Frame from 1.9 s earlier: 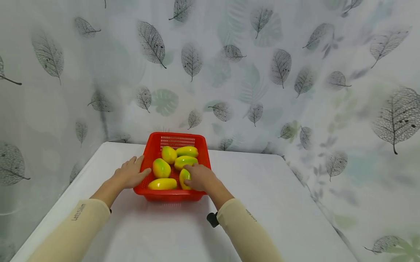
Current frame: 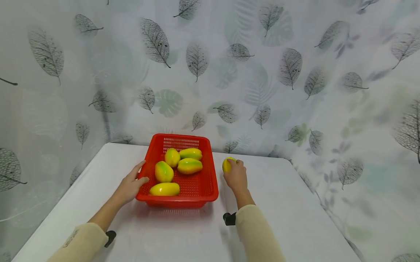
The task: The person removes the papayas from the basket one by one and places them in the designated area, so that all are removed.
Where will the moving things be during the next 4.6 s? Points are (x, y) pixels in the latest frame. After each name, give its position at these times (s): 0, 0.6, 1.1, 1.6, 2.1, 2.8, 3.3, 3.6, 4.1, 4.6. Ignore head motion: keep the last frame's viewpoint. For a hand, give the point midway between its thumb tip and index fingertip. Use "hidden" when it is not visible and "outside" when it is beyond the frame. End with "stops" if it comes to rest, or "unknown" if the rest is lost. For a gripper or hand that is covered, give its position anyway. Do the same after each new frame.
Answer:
yellow-green papaya: (229, 165) (227, 171) (226, 176) stops
yellow-green papaya: (165, 189) (165, 189) (165, 189) (163, 190) (163, 189) (163, 190) (167, 183) (180, 163) (232, 151) (249, 166)
right hand: (229, 166) (219, 157) (173, 173) (166, 188) (167, 189) (166, 190) (170, 181) (185, 162) (236, 150) (255, 164)

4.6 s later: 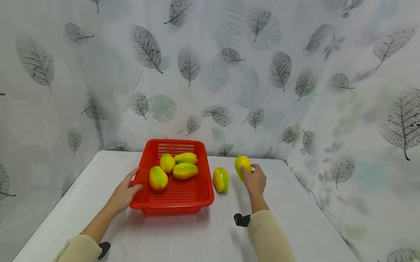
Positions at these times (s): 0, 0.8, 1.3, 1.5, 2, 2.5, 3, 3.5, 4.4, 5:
yellow-green papaya: (243, 168) (242, 181) stops
yellow-green papaya: (158, 178) (158, 178) (158, 178) (158, 178) (158, 178) (158, 178) (158, 178) (158, 178) (175, 156) (222, 149)
right hand: (250, 166) (249, 180) (250, 175) (246, 167) (214, 151) (183, 152) (164, 164) (158, 174) (175, 152) (224, 144)

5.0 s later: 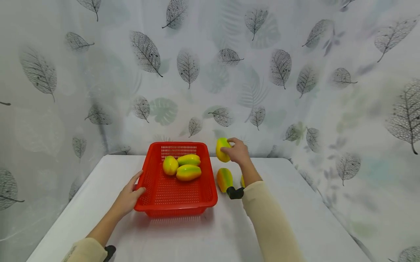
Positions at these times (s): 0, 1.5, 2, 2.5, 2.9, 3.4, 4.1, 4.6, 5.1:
yellow-green papaya: (224, 150) (271, 183) stops
right hand: (226, 144) (274, 179) (273, 174) (255, 158) (231, 144) (197, 141) (183, 166) (185, 171) (184, 164)

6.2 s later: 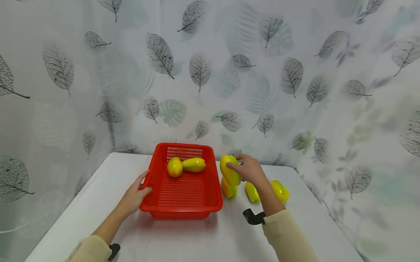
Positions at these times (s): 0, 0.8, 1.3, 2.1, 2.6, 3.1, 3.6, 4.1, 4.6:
yellow-green papaya: (230, 170) (233, 207) (232, 215) (232, 211) stops
right hand: (233, 163) (236, 197) (235, 205) (234, 191) (213, 163) (195, 152) (195, 158) (192, 162) (194, 164)

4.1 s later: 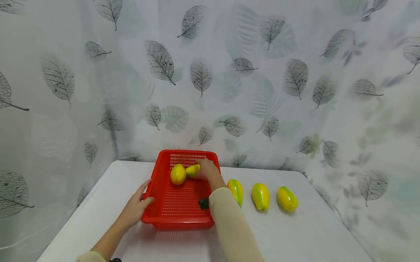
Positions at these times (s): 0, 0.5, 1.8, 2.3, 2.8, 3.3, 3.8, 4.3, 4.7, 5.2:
yellow-green papaya: (195, 171) (195, 172) (200, 163) (215, 163) (239, 173) (262, 197) (269, 222) (266, 227) (265, 226) (258, 223)
right hand: (196, 169) (198, 171) (203, 161) (217, 161) (242, 170) (266, 194) (273, 221) (270, 225) (269, 224) (269, 216)

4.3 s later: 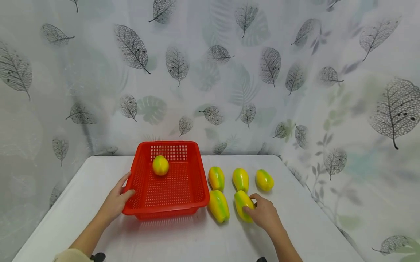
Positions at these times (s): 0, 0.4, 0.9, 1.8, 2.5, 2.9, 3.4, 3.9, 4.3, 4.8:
right hand: (249, 205) (249, 204) (248, 197) (211, 160) (197, 150) (191, 147) (185, 146) (183, 146) (183, 147) (180, 148)

